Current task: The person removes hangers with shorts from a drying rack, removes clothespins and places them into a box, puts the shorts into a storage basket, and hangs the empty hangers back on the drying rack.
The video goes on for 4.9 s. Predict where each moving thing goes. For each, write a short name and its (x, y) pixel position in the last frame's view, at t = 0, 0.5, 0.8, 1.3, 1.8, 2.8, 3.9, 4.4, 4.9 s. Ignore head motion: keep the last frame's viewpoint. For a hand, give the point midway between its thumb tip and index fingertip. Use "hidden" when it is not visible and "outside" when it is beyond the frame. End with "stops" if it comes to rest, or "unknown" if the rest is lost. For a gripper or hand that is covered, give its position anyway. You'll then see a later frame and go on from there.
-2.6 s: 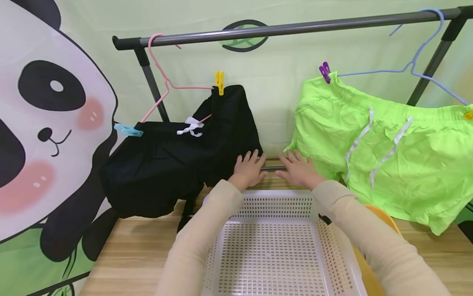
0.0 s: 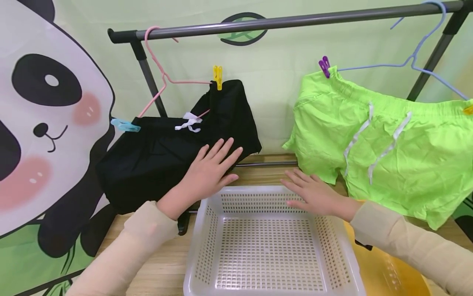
left hand: (236, 162) (214, 148) (198, 139) (176, 130) (149, 130) (131, 137) (129, 137) stops

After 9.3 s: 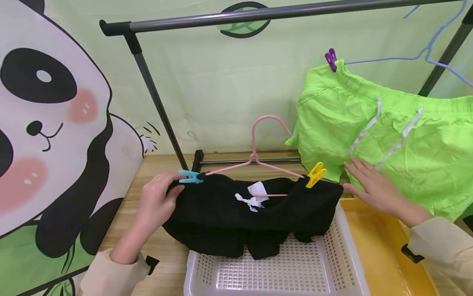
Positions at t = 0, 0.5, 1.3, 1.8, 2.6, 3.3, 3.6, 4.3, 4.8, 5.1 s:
pink hanger: (254, 160) (254, 161) (256, 164) (254, 165) (254, 169) (254, 169) (253, 169) (251, 169) (249, 169) (248, 172)
yellow clothespin: (316, 174) (309, 173) (303, 178) (302, 179) (301, 183) (303, 183) (303, 184) (306, 183) (314, 180) (325, 176)
right hand: (332, 172) (327, 170) (313, 171) (300, 174) (295, 174) (297, 175) (300, 178) (304, 177) (313, 173) (323, 171)

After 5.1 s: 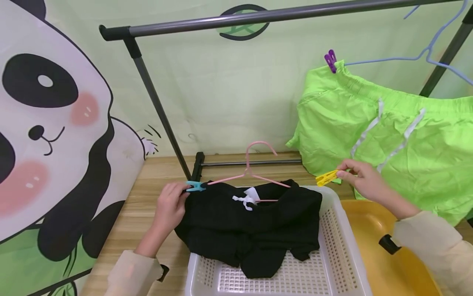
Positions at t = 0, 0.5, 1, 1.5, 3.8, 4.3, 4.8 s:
yellow clothespin: (327, 178) (338, 178) (346, 178) (350, 181) (357, 226) (358, 235) (358, 237)
right hand: (324, 172) (334, 175) (335, 177) (340, 177) (341, 210) (340, 218) (339, 221)

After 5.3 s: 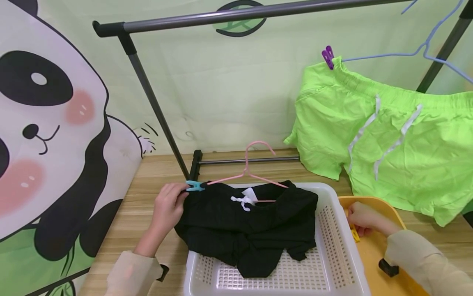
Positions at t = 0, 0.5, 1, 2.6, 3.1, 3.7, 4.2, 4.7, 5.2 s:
right hand: (338, 217) (336, 218) (338, 211) (324, 191) (308, 192) (291, 195) (280, 196) (268, 195) (254, 189)

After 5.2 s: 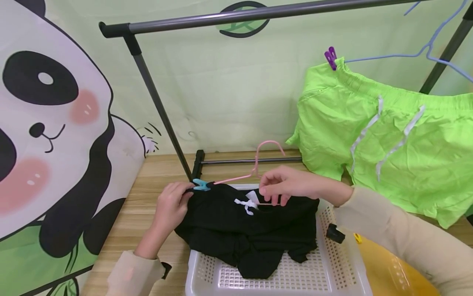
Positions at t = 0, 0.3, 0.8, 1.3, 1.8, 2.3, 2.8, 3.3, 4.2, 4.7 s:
pink hanger: (255, 173) (256, 173) (261, 175) (267, 178) (271, 177) (272, 176) (272, 176) (272, 177) stops
light blue clothespin: (201, 185) (203, 184) (206, 182) (209, 181) (214, 180) (215, 180) (214, 178) (216, 177) stops
left hand: (195, 185) (195, 185) (197, 183) (200, 182) (202, 179) stops
right hand: (256, 189) (249, 188) (238, 177) (228, 167) (221, 165) (213, 172) (211, 176) (211, 170) (212, 167) (216, 165)

